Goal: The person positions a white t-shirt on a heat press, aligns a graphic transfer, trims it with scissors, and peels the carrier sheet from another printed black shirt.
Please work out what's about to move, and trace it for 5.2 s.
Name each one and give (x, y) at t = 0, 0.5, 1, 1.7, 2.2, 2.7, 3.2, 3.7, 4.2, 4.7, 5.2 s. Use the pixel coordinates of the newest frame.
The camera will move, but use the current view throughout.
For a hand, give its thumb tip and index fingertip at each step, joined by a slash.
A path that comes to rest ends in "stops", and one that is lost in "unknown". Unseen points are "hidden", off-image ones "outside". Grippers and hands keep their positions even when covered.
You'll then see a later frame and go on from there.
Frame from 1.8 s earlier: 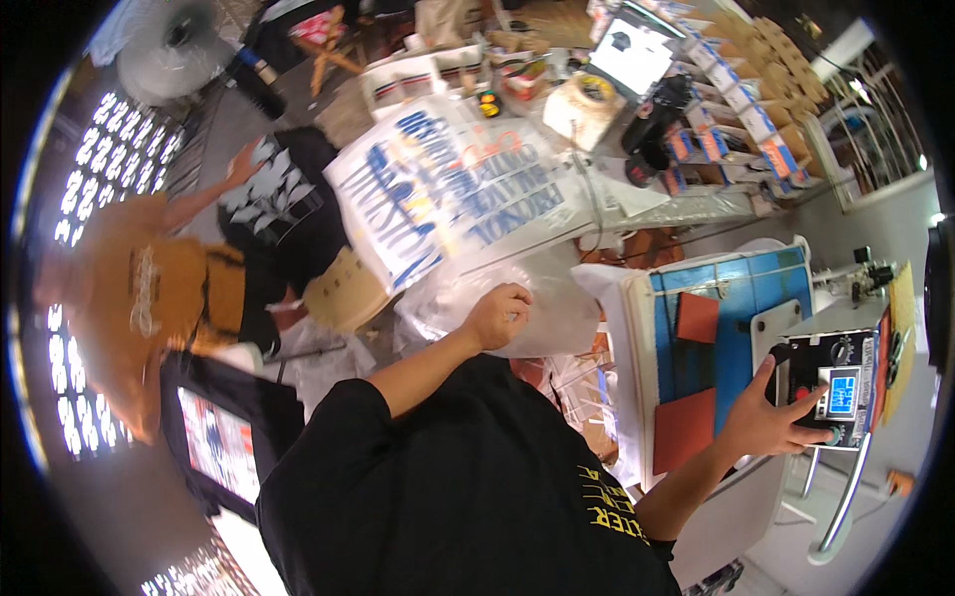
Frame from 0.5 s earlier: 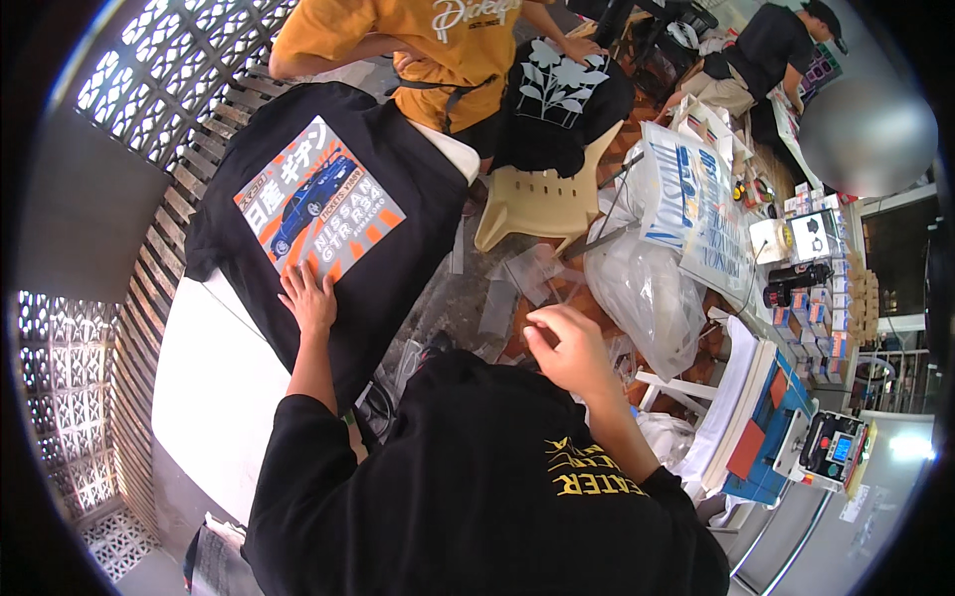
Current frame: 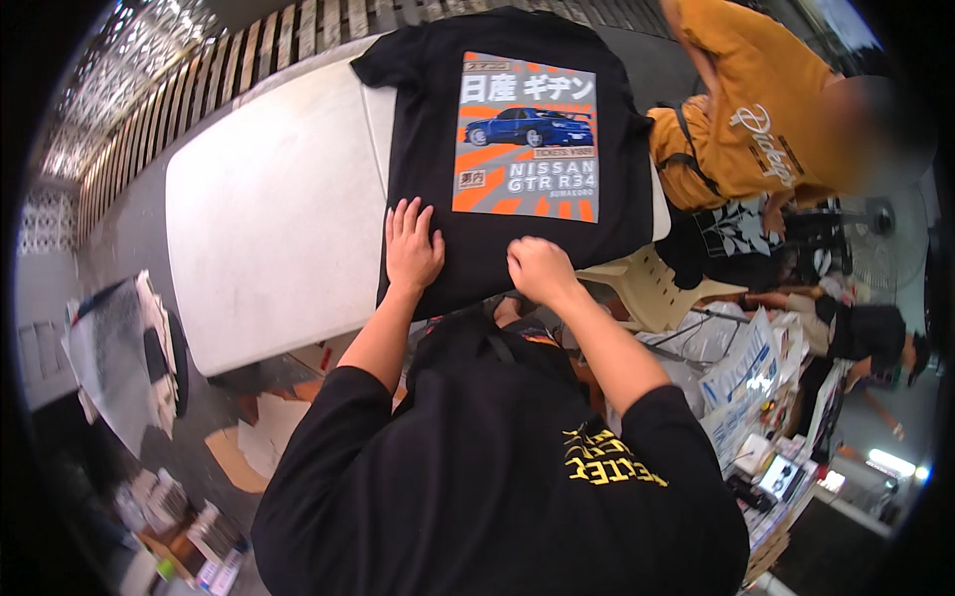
translucent transfer carrier sheet: (527, 137) (527, 137) (523, 135) (524, 135) (529, 134) (530, 134) (533, 128) (577, 129) (619, 147) (653, 223) (601, 424)
left hand: (435, 231)/(429, 207) (437, 235)/(428, 211) (436, 237)/(427, 212) (435, 235)/(426, 210) (462, 234)/(456, 205) (467, 212)/(437, 182) (467, 216)/(445, 187) (465, 216)/(444, 189) (464, 215)/(442, 188) (464, 214)/(444, 187) (446, 221)/(434, 197)
right hand: (512, 261)/(517, 257) (480, 215)/(475, 210) (472, 207)/(463, 199) (496, 218)/(485, 201) (492, 189)/(490, 185) (506, 225)/(502, 216) (523, 168)/(523, 169) (632, 159)/(631, 158) (646, 219)/(644, 220) (653, 309)/(651, 310) (591, 482)/(592, 483)

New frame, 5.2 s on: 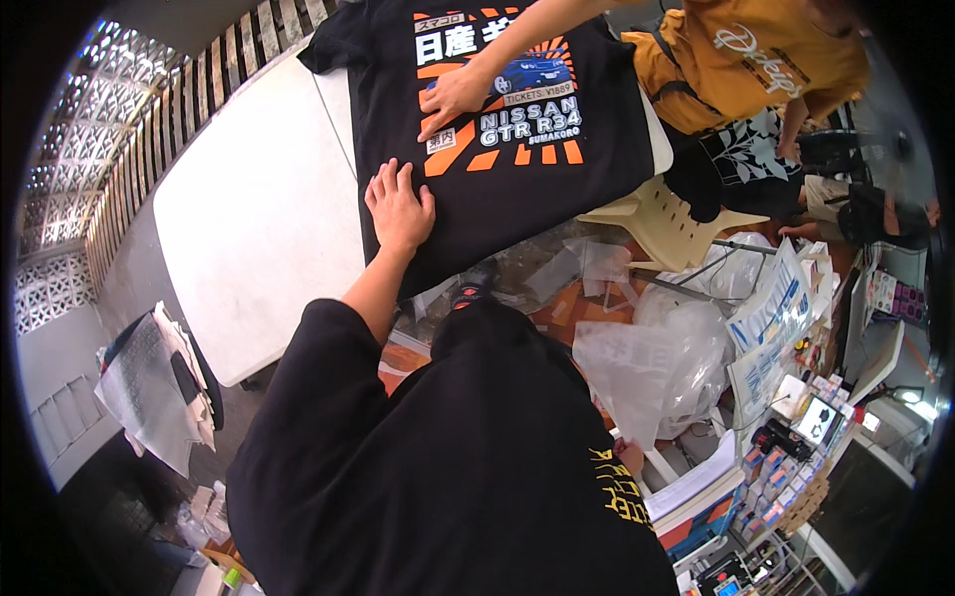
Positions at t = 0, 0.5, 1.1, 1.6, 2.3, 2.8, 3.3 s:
translucent transfer carrier sheet: (624, 375) (637, 424) (706, 477) (679, 391) (714, 448) stops
white t-shirt with car print: (692, 480) (692, 480) (692, 480) (692, 480) (692, 480) (696, 514) (725, 546)
blue sliding heat press head with control box: (709, 544) (709, 544) (709, 544) (714, 545) (702, 562) outside outside
left hand: (423, 184)/(406, 161) (588, 358)/(617, 341) (706, 387)/(705, 387) (672, 329)/(666, 326) (701, 402)/(687, 408) (720, 421)/(714, 422) (752, 483)/(751, 482)
right hand: (619, 437)/(620, 438) (613, 438)/(615, 429) (717, 567)/(723, 568) (716, 566)/(710, 579) (700, 559)/(688, 571) outside outside

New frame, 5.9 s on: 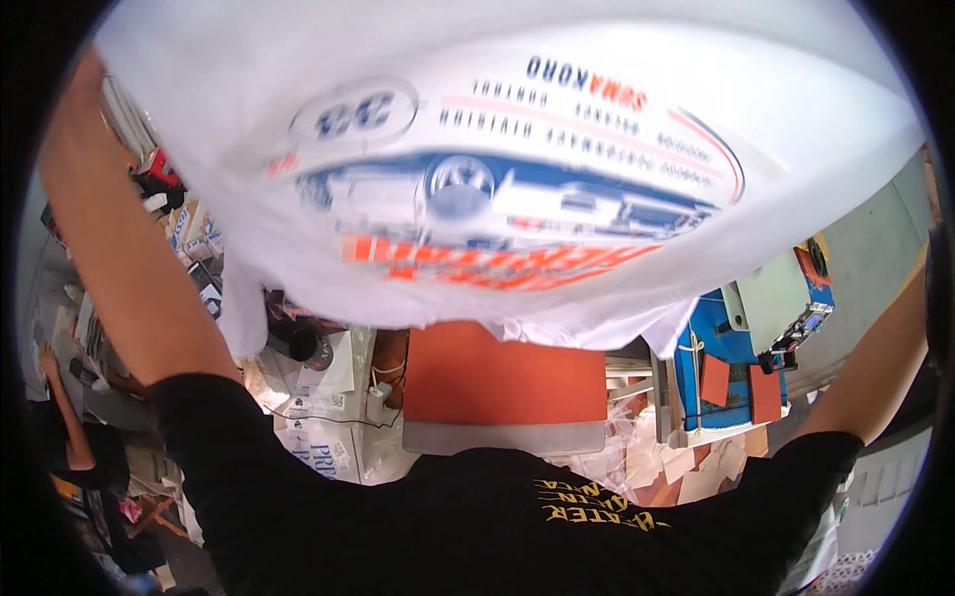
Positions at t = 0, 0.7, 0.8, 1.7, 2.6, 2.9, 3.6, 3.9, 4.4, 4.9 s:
white t-shirt with car print: (492, 179) (514, 133) (522, 121) (500, 327) (512, 310) (509, 312) (521, 342) (490, 350) (507, 341) (505, 302)

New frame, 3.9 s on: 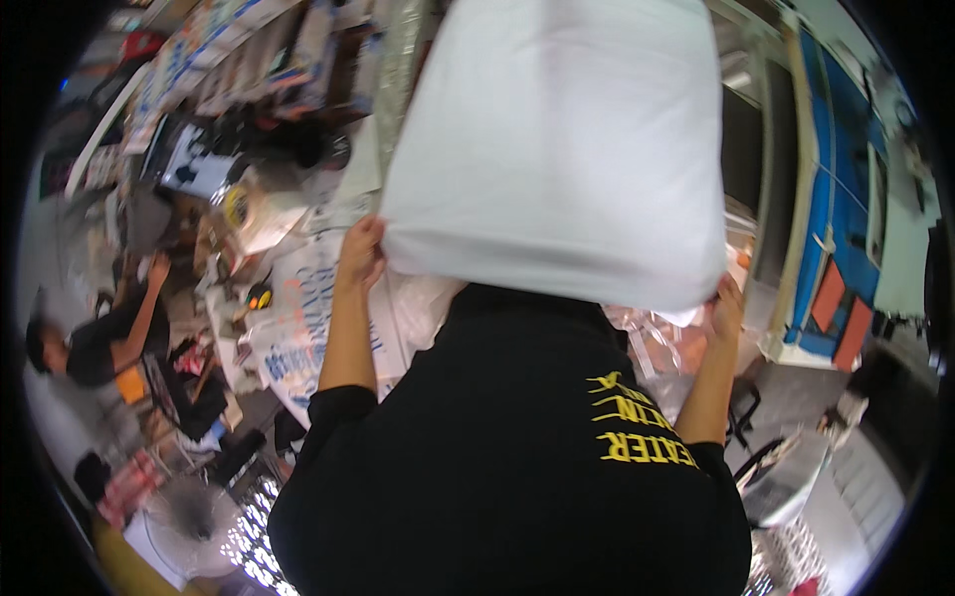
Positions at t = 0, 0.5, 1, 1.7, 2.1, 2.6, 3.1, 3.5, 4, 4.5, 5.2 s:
white t-shirt with car print: (560, 149) (568, 141) (576, 106) (572, 106) (572, 102) (559, 100) (562, 113) (564, 110) (563, 106) (573, 107) (582, 133)
left hand: (378, 221)/(387, 222) (380, 219)/(390, 215) (406, 92)/(456, 99) (362, 48)/(380, 45) (387, 29)/(404, 27) (369, 33)/(387, 27) (395, 32)/(414, 29) (385, 38)/(402, 34) (376, 39)/(397, 33) (401, 48)/(425, 47) (400, 178)/(412, 181)
right hand: (716, 276)/(711, 268) (710, 274)/(705, 267) (721, 131)/(684, 126) (735, 78)/(721, 73) (750, 97)/(739, 95) (763, 97)/(739, 77) (742, 104)/(724, 98) (740, 108)/(727, 106) (736, 100)/(727, 99) (734, 100)/(716, 98) (712, 241)/(700, 235)

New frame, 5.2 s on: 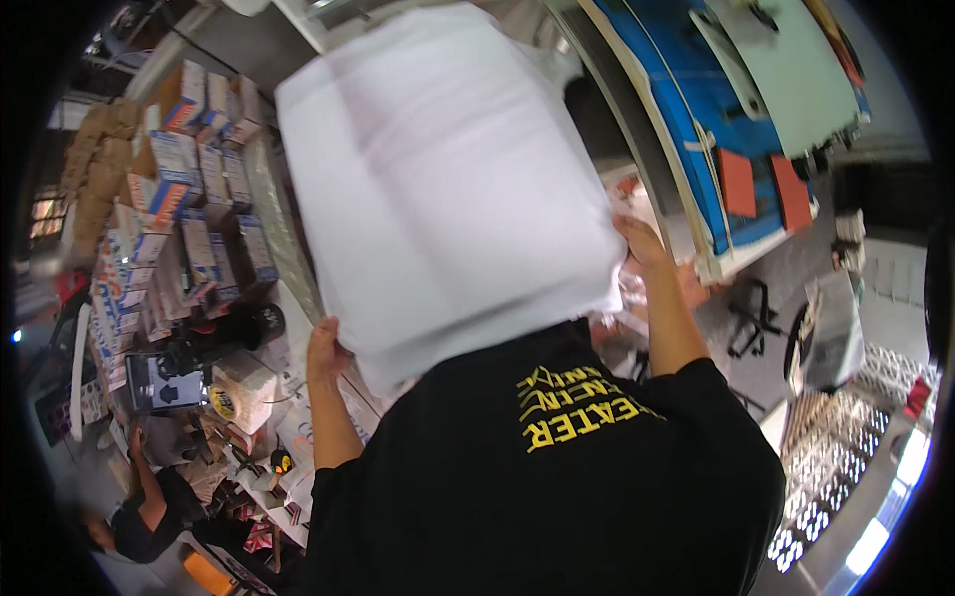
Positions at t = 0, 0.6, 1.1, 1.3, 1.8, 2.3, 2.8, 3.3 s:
white t-shirt with car print: (448, 194) (447, 213) (444, 185) (437, 181) (432, 158) (432, 165) (430, 165) (429, 176)
left hand: (332, 314)/(343, 309) (336, 351)/(345, 343) (357, 341)/(361, 343) (336, 277)/(322, 266) (406, 78)/(395, 57) (276, 120)/(272, 132) (327, 95)/(325, 91) (276, 163)/(294, 179)
right hand: (612, 209)/(600, 210) (636, 241)/(627, 235) (616, 241)/(613, 245) (588, 191)/(602, 175) (421, 70)/(420, 48) (493, 23)/(503, 32) (431, 49)/(440, 39) (548, 101)/(538, 141)

